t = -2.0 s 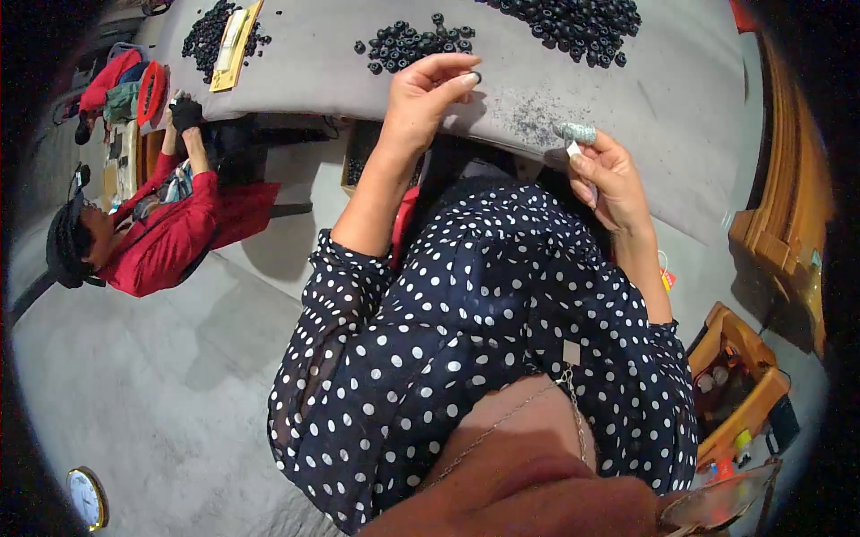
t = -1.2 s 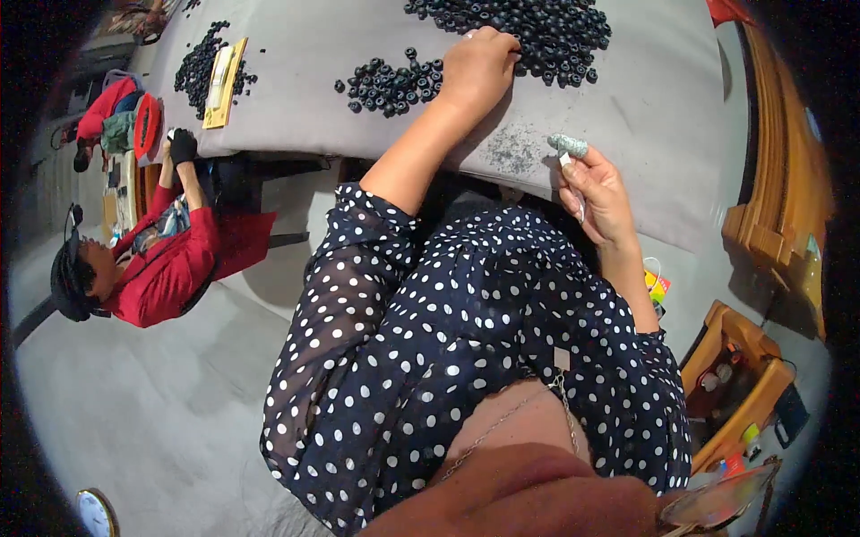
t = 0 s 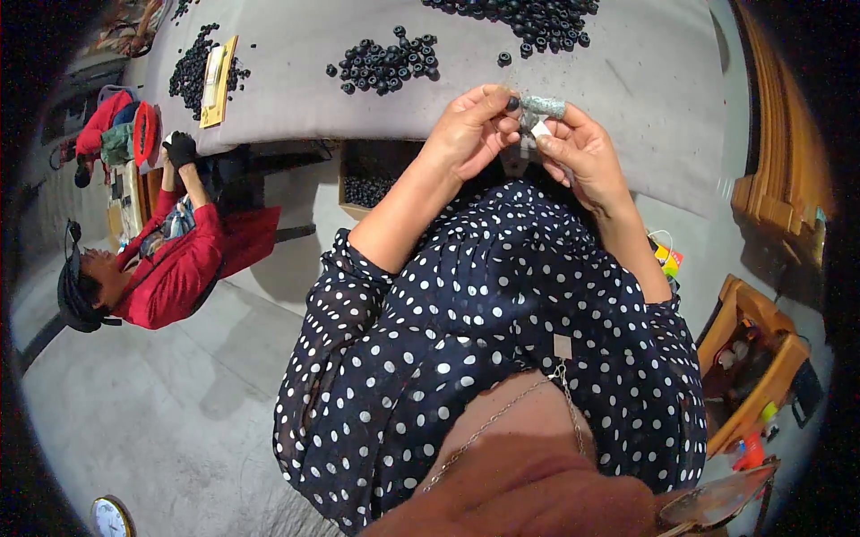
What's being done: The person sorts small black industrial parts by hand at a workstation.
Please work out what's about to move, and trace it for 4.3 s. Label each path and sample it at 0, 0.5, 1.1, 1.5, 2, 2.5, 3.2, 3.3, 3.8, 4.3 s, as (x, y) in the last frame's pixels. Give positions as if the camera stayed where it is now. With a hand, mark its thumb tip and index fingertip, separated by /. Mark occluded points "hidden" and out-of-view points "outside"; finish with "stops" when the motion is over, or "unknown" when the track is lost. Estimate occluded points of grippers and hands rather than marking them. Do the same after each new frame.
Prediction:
small white-handled trimming knife: (540, 130) (531, 133) (535, 132) (534, 134) (536, 138) (535, 139) (552, 122) (554, 119) (556, 119) (544, 129)
small black ring part: (512, 103) (521, 108) (520, 114) (520, 115) (519, 116) (521, 118) (480, 83) (463, 78) (460, 73) (457, 69)
small black ring part: (504, 59) (504, 59) (504, 59) (504, 59) (504, 59) (504, 59) (504, 59) (504, 59) (508, 61) (510, 98)
left hand: (498, 91)/(511, 99) (506, 96)/(520, 93) (509, 106)/(525, 100) (509, 110)/(524, 102) (506, 110)/(523, 105) (508, 110)/(522, 105) (479, 95)/(480, 84) (463, 83)/(462, 71) (510, 67)/(506, 57) (500, 94)/(514, 86)
right hand: (541, 135)/(530, 111) (533, 139)/(523, 115) (539, 140)/(522, 115) (538, 141)/(522, 117) (540, 145)/(522, 119) (538, 147)/(522, 119) (552, 130)/(538, 114) (555, 125)/(542, 112) (559, 123)/(543, 111) (547, 133)/(532, 108)

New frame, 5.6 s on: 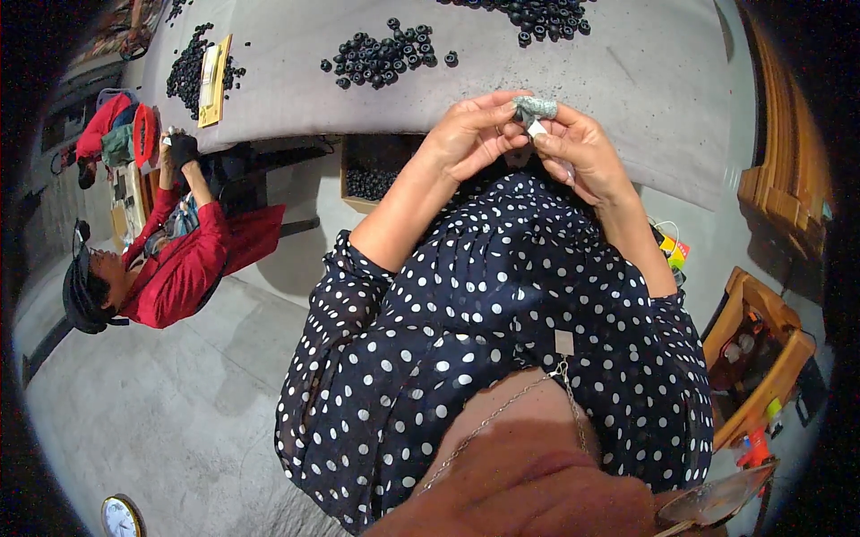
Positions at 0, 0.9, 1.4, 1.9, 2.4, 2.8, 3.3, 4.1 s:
small white-handled trimming knife: (535, 129) (533, 132) (538, 125) (547, 114) (553, 113) (556, 112) (532, 131) (534, 135)
small black ring part: (524, 39) (524, 39) (524, 39) (524, 39) (529, 38) (526, 65) (514, 108) (514, 116)
left hand: (508, 106)/(528, 98) (505, 107)/(526, 95) (513, 110)/(530, 100) (461, 57)/(464, 48) (535, 42)/(521, 35) (522, 76)/(525, 61) (507, 106)/(521, 88) (505, 111)/(524, 93)
right hand: (539, 133)/(521, 113) (537, 140)/(520, 111) (538, 131)/(524, 112) (553, 120)/(538, 108) (560, 119)/(544, 107) (559, 119)/(543, 102) (533, 136)/(521, 114) (536, 138)/(520, 123)

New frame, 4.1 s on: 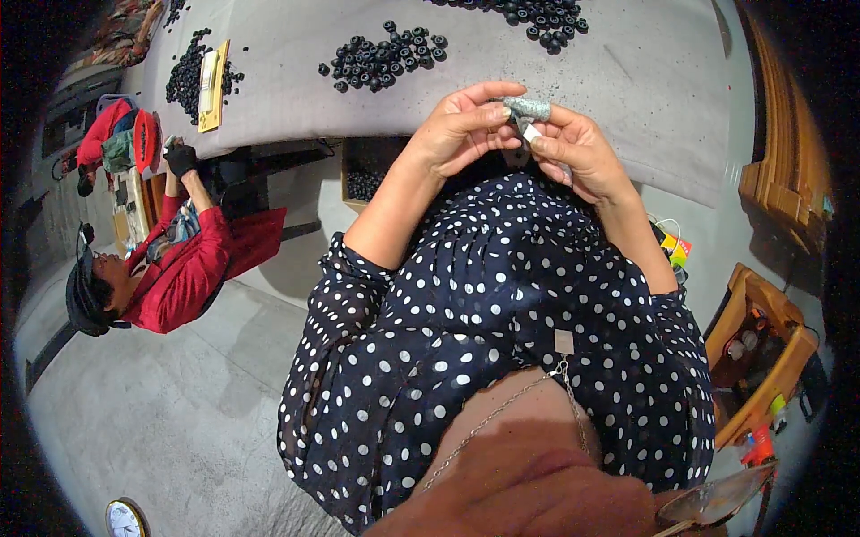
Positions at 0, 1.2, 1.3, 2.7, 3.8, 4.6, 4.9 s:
small white-handled trimming knife: (531, 134) (532, 135) (533, 134) (544, 121) (548, 116) stops
handful of black ring parts: (361, 64) (361, 64) (361, 64) (361, 64) (367, 58) (352, 92) (345, 95)
left hand: (501, 111)/(520, 92) (503, 110)/(524, 96) (503, 110)/(525, 96) (478, 115)/(478, 83) (388, 52)/(371, 48) (365, 60)/(355, 53) (356, 65)/(347, 60)
right hand: (533, 137)/(517, 122) (539, 141)/(519, 112) (539, 142)/(519, 113) (542, 129)/(529, 110) (549, 122)/(541, 114) (550, 113)/(542, 104) (550, 113)/(543, 105)

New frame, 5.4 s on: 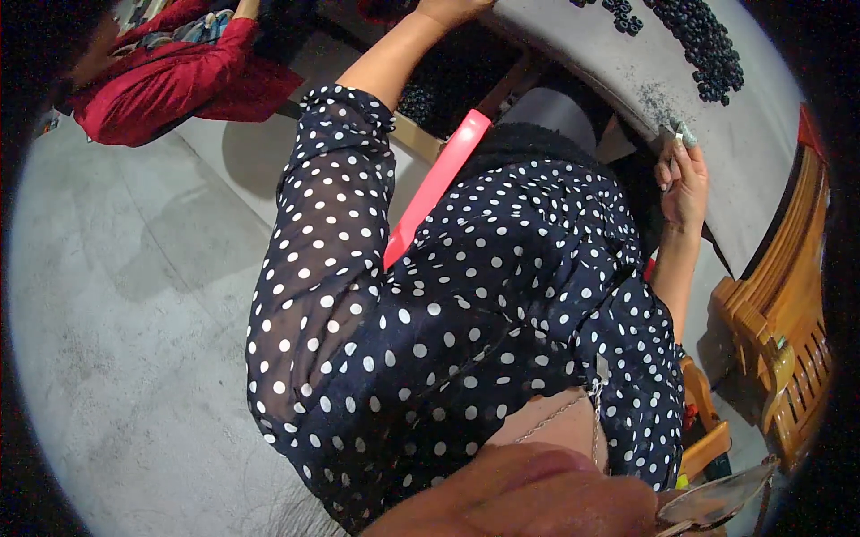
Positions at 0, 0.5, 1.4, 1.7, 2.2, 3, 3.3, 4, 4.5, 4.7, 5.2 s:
handful of black ring parts: (466, 25) (440, 50) hidden hidden hidden hidden hidden hidden hidden hidden hidden
handful of black ring parts: (621, 13) (621, 13) (633, 20) (630, 8) (631, 5) outside outside outside outside outside hidden
left hand: outside (464, 48)/(455, 33) (642, 49)/outside (629, 17)/outside (634, 17)/(628, 6) outside outside outside outside outside outside
right hand: (678, 144)/(671, 132) (684, 149)/(677, 134) (675, 145)/(670, 138) (674, 145)/(668, 137) (673, 147)/(667, 137) (666, 148)/(660, 142) stops

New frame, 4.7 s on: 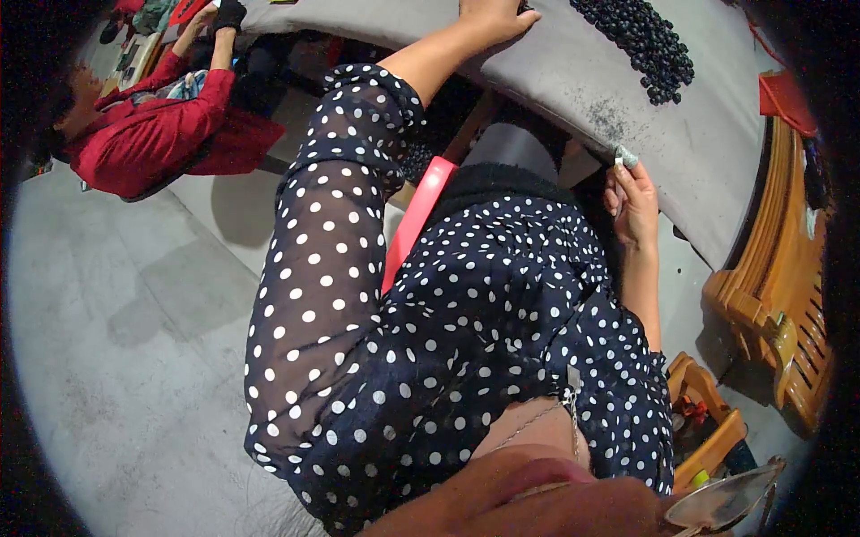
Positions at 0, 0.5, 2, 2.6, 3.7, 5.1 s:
small white-handled trimming knife: (618, 162) (618, 161) (613, 164) (614, 163) (636, 177) (630, 171)
left hand: (538, 15)/(518, 1) (487, 19)/(477, 12) (473, 14)/outside (431, 35)/(423, 31) (642, 70)/(646, 64) (642, 22)/(633, 9)
right hand: (618, 166)/(613, 161) (618, 165)/(614, 158) (614, 168)/(609, 161) (615, 167)/(609, 161) (638, 179)/(630, 159) (629, 173)/(623, 164)

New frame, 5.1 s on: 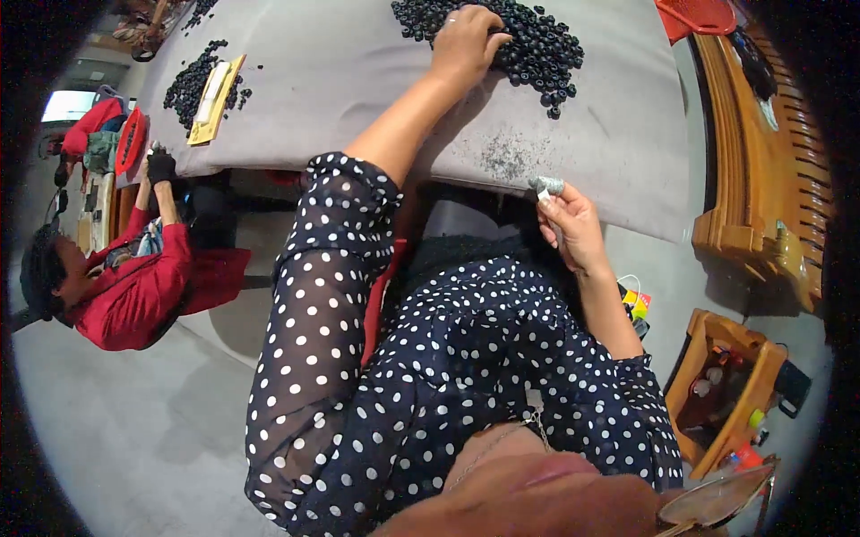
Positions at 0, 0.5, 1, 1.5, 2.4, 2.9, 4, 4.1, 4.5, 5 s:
small white-handled trimming knife: (544, 196) (550, 198) (550, 197) (532, 212) (521, 225) (517, 225) (517, 220) stops
handful of black ring parts: (494, 32) (512, 98) (503, 99) stops
small black ring part: hidden hidden (494, 190) (504, 190) (505, 207) (503, 209) (500, 215) (460, 173) (420, 146) (374, 120)
left hand: (510, 39)/(498, 28) (524, 99)/(516, 85) (485, 187)/(500, 181) (492, 188)/(502, 183) (494, 203)/(506, 191) (493, 202)/(508, 191) (485, 202)/(498, 187) (451, 173)/(456, 157) (398, 111)/(399, 98) (471, 115)/(468, 97)
right hand: (543, 199)/(537, 192) (549, 202)/(542, 194) (548, 201)/(541, 187) (531, 217)/(521, 192) (522, 229)/(506, 212) (520, 225)/(502, 211) (520, 226)/(503, 209) stops

